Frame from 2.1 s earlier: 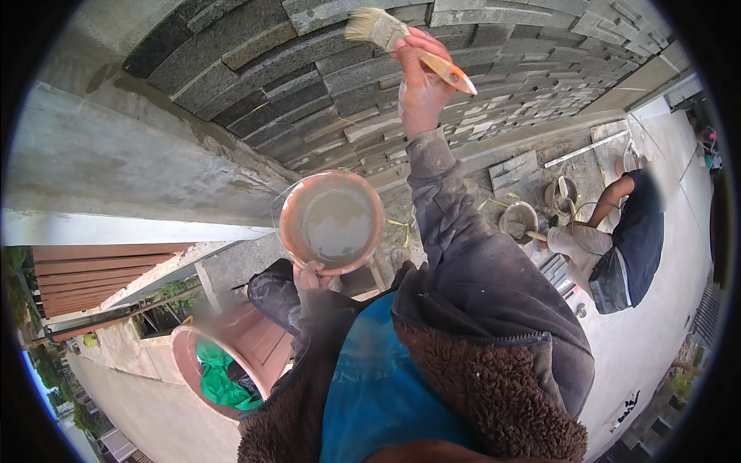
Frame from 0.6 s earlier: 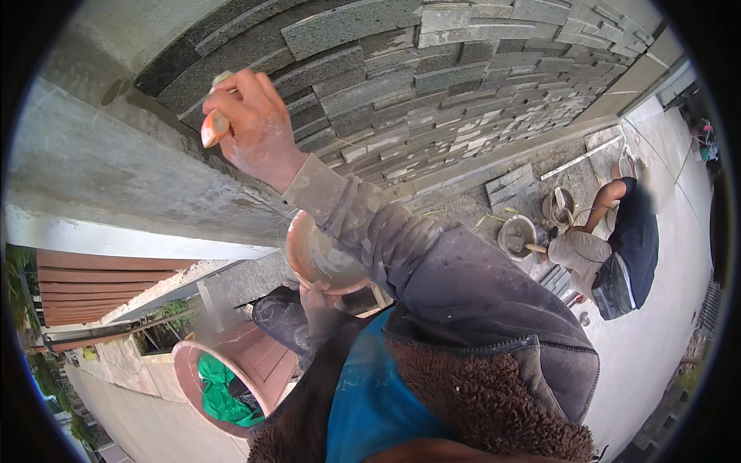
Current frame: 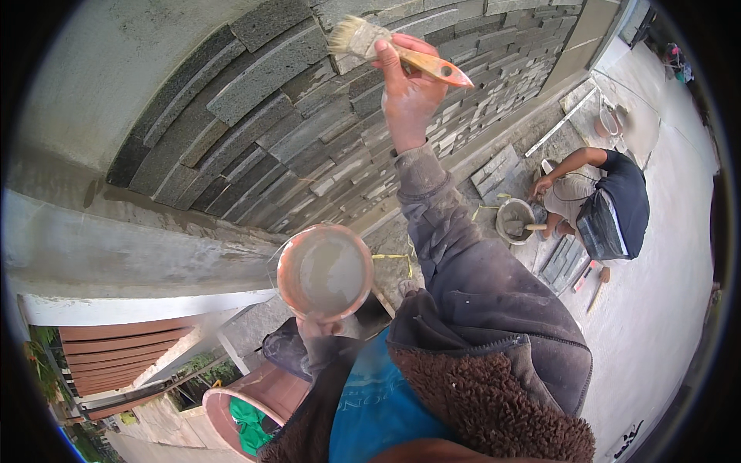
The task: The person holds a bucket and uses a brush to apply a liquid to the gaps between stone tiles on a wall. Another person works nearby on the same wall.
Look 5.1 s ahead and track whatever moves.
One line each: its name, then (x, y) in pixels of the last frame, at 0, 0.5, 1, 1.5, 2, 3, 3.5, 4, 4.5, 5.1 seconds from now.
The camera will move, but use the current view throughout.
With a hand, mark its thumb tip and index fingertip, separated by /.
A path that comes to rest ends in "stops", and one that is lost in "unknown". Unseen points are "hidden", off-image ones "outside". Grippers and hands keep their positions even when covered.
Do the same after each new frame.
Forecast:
small orange plastic bucket: (325, 273) (337, 266) (343, 267) (358, 253) (367, 258) (382, 272) (374, 255) (367, 249) (369, 245) (389, 224)
paintbrush with orange-tipped wooden handle: (397, 51) (386, 118) (376, 175) (369, 218) (371, 258) (413, 207) (353, 96) (360, 96) (356, 85) (392, 230)
left hand: (319, 310)/(312, 298) (324, 305)/(323, 296) (332, 309)/(324, 292) (347, 296)/(333, 282) (351, 300)/(343, 290) (378, 313)/(363, 302) (366, 300)/(355, 291) (353, 289)/(344, 280) (356, 283)/(347, 275) (373, 264)/(362, 254)

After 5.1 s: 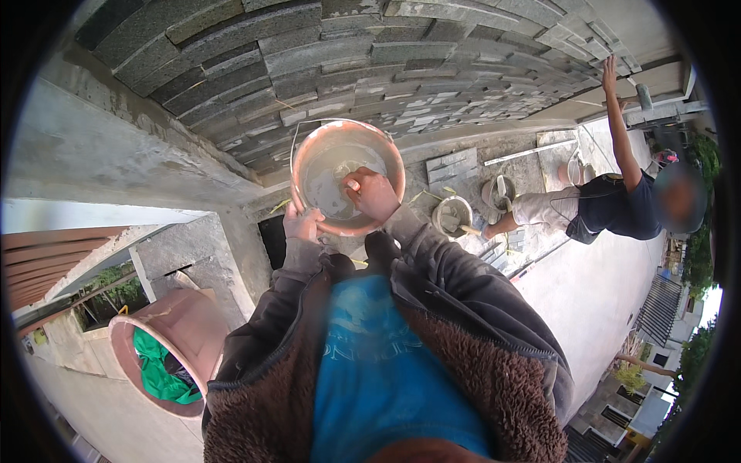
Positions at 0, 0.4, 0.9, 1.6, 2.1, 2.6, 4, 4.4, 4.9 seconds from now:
small orange plastic bucket: (347, 178) (356, 168) (358, 168) (342, 170) (354, 164) (357, 158) (348, 166) (361, 158) (362, 157)
paintbrush with orange-tipped wooden handle: (351, 185) (385, 182) (435, 28) (452, 1) (472, 25) (378, 171) outside (403, 128) (390, 161)
left hand: (318, 213)/(309, 200) (329, 203)/(320, 192) (336, 209)/(326, 199) (323, 215)/(313, 200) (330, 203)/(319, 189) (331, 197)/(321, 185) (323, 206)/(314, 192) (335, 195)/(326, 184) (335, 194)/(326, 181)
right hand: (352, 190)/(348, 184) (379, 186)/(373, 177) (438, 37)/(443, 26) outside (452, 28)/(451, 22) (378, 171)/(376, 166) outside (395, 130)/(396, 118) (385, 168)/(386, 163)

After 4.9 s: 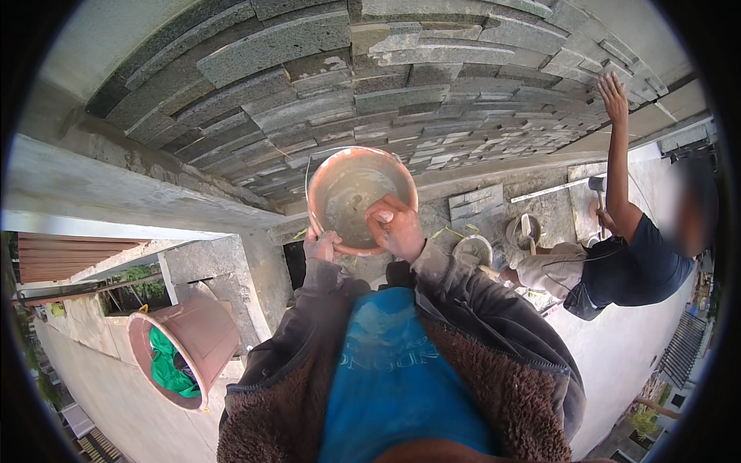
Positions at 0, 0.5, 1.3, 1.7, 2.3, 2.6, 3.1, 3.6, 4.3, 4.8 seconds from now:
small orange plastic bucket: (362, 201) (346, 207) (334, 213) (335, 215) (337, 216) (336, 215) (340, 213) (340, 213) (355, 208) (376, 204)
paintbrush with orange-tipped wooden handle: (375, 213) (369, 84) (476, 73) (416, 62) (440, 26) (421, 51) (437, 9) outside (590, 17) (620, 40)
left hand: (333, 236)/(327, 223) (319, 242)/(311, 231) (308, 250)/(301, 238) (310, 251)/(302, 234) (311, 254)/(304, 241) (311, 254)/(303, 237) (314, 251)/(306, 235) (313, 249)/(304, 229) (331, 246)/(320, 230) (352, 244)/(340, 222)
right hand: (370, 220)/(370, 215) (363, 95)/(369, 85) (447, 59)/(452, 55) (394, 52)/(398, 49) (466, 44)/(467, 30) (419, 46)/(422, 41) (427, 20)/(439, 10) outside (583, 22)/(584, 12) (615, 47)/(615, 37)

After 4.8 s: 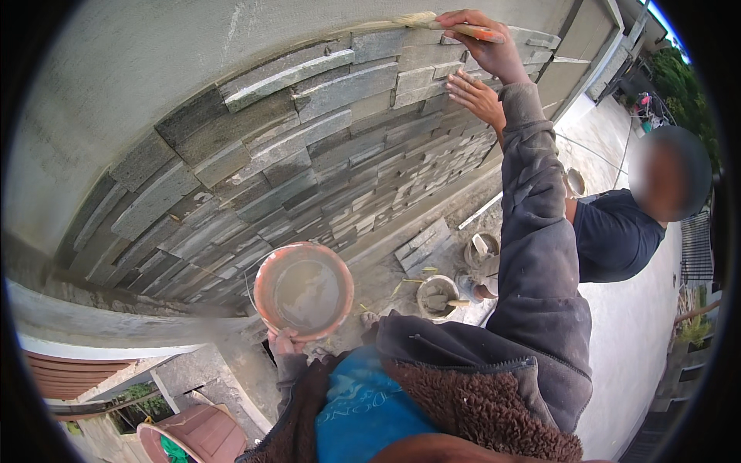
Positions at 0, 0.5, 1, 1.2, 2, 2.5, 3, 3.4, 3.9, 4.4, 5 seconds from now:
small orange plastic bucket: (303, 292) (332, 274) (348, 265) (342, 270) (324, 288) (343, 268) (351, 260) (353, 260) (356, 263) (350, 263) (347, 266)
paintbrush with orange-tipped wooden handle: (448, 25) (474, 51) (354, 257) (353, 269) (331, 301) (494, 73) (456, 67) (489, 48) (503, 37) (517, 25) (467, 35)
left hand: (292, 333)/(279, 316) (315, 315)/(303, 298) (322, 301)/(313, 286) (316, 303)/(309, 292) (300, 322)/(291, 303) (323, 306)/(313, 287) (332, 296)/(320, 279) (332, 297)/(321, 281) (333, 299)/(324, 284) (327, 297)/(318, 283) (319, 300)/(310, 281)
right hand: (446, 36)/(441, 27) (465, 67)/(464, 52) (352, 260)/(355, 253) (347, 270)/(348, 264) (328, 302)/(328, 298) (499, 83)/(503, 80) (465, 72)/(461, 71) (491, 45)/(494, 47) (481, 1)/(489, 0) (502, 2)/(506, 5) (456, 21)/(457, 23)

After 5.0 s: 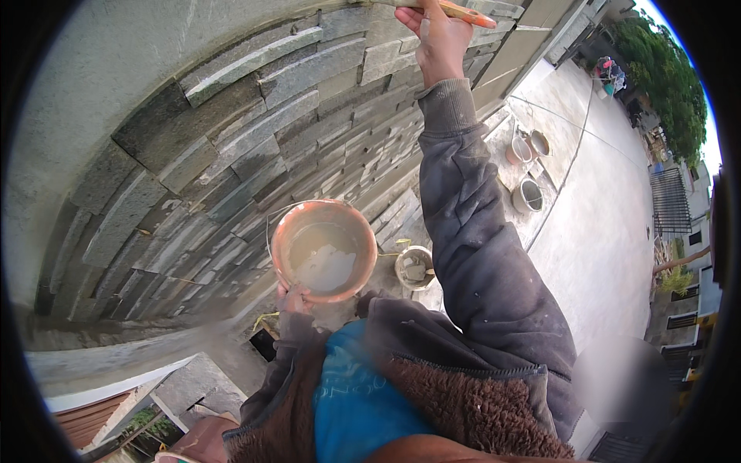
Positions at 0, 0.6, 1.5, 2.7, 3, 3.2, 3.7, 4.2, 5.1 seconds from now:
small orange plastic bucket: (324, 251) (335, 233) (345, 220) (333, 227) (327, 234) (321, 238) (302, 255) (302, 263) (291, 275)
paintbrush with orange-tipped wooden handle: (438, 7) (348, 231) (358, 224) (382, 165) (316, 87) (359, 58) (351, 55) (341, 55) (199, 135)
left hand: (303, 290)/(290, 273) (314, 267)/(305, 255) (329, 256)/(314, 233) (322, 269)/(308, 257) (315, 277)/(302, 266) (310, 280)/(297, 270) (292, 296)/(278, 285) (291, 302)/(278, 292) (283, 316)/(272, 309)
right hand: outside (344, 237)/(345, 230) (356, 231)/(355, 220) (387, 166)/(385, 160) (310, 95)/(316, 83) (328, 64)/(335, 55) (323, 56)/(330, 46) (304, 59)/(308, 52) (192, 129)/(190, 122)

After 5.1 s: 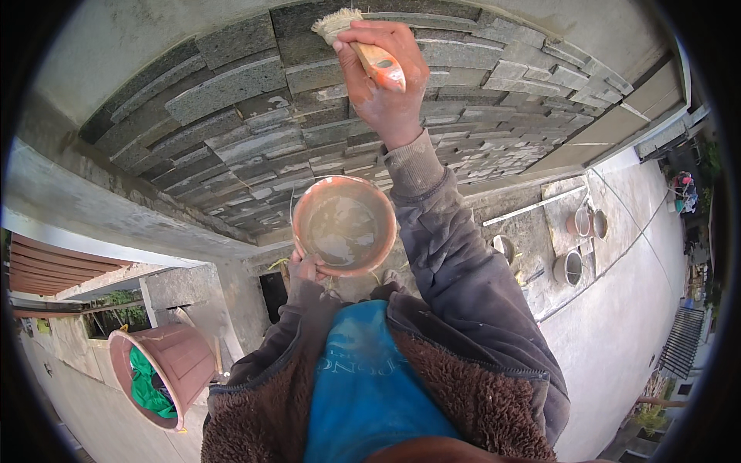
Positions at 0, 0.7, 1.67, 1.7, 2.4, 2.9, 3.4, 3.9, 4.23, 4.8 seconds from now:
small orange plastic bucket: (344, 226) (347, 228) (302, 247) (303, 250) (303, 251) (297, 256) (283, 263) (283, 265) (291, 256) (292, 248)
paintbrush with orange-tipped wooden handle: (359, 47) (349, 227) (313, 79) (293, 83) (426, 59) (370, 105) (339, 141) (312, 146) (290, 267) (288, 270)
left hand: (318, 259)/(310, 248) (320, 259)/(313, 250) (282, 284)/(275, 270) (281, 285)/(274, 271) (281, 287)/(274, 273) (278, 294)/(270, 282) (266, 301)/(258, 288) (264, 304)/(256, 290) (273, 292)/(265, 281) (271, 281)/(265, 270)
right hand: (355, 40)/(358, 33) (344, 234)/(349, 224) (372, 62)/(389, 50) (366, 63)/(383, 51) (396, 53)/(405, 44) (351, 103)/(355, 95) (342, 141)/(355, 132) (315, 151)/(323, 138) (290, 266)/(284, 263) (289, 279)/(282, 269)

